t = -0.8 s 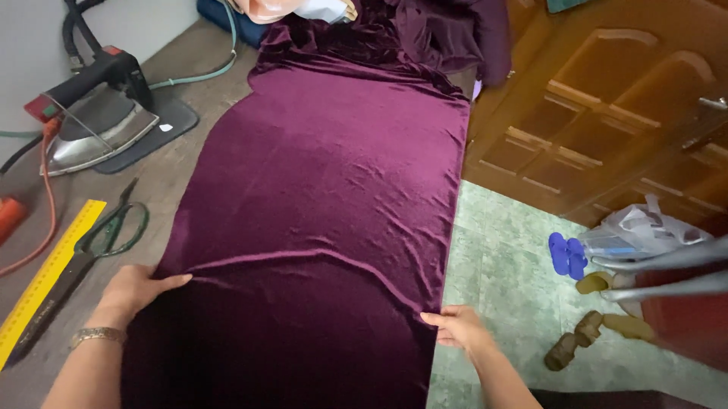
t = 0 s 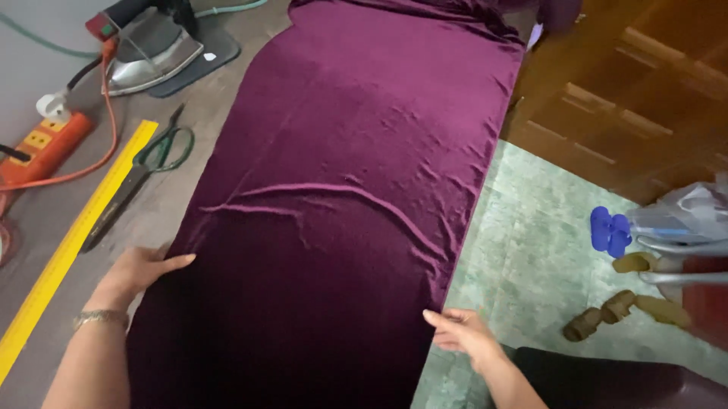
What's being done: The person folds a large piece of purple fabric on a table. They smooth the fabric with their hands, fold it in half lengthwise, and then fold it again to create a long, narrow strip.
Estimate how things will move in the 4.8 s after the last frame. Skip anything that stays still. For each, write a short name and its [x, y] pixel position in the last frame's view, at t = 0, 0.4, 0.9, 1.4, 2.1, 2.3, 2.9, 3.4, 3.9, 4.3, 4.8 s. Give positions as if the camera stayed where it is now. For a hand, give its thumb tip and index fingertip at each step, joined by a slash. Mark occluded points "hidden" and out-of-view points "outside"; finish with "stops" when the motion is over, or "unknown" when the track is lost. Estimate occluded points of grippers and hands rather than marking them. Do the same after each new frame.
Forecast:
long purple velvet fabric: [318, 233] [306, 256] [301, 268] [289, 307] outside outside outside outside outside outside outside
left hand: [195, 257]/[163, 280] [167, 303]/[151, 322] [162, 307]/[114, 331] [99, 391]/[66, 391] outside outside outside outside outside outside outside
right hand: [426, 313]/[434, 325] [414, 341]/[439, 353] [416, 345]/[421, 361] [417, 360]/[420, 363] [410, 372]/[420, 375] [402, 385]/[413, 390] outside outside outside outside outside

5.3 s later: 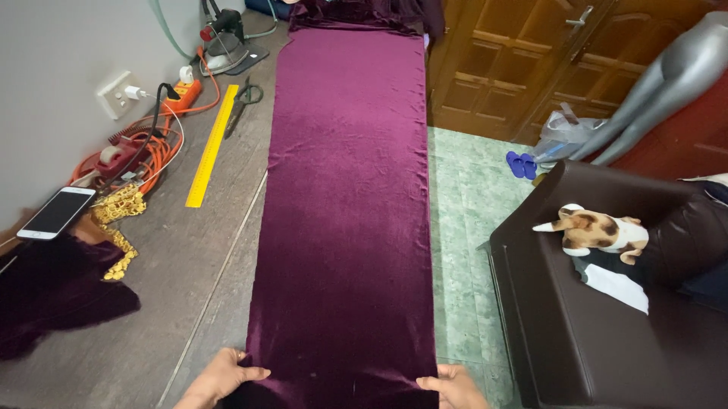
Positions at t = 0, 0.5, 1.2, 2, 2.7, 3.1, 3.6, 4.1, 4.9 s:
long purple velvet fabric: [347, 195] [348, 200] [346, 282] [352, 277] [351, 233] [351, 202] [350, 192] [347, 187] [356, 226]
left hand: [270, 374]/[271, 366] [273, 366]/[245, 373] [252, 402]/outside [247, 406]/outside [340, 377]/[332, 333] [341, 384]/[327, 336] [335, 375]/[316, 331] [408, 381]/[402, 344] [242, 351]/[227, 334]
right hand: [417, 382]/[417, 383] [417, 379]/[427, 391] [428, 399]/[437, 405] outside [382, 391]/[391, 353] [382, 392]/[393, 352] [389, 382]/[407, 346] [404, 339]/[418, 311] [394, 373]/[403, 337]

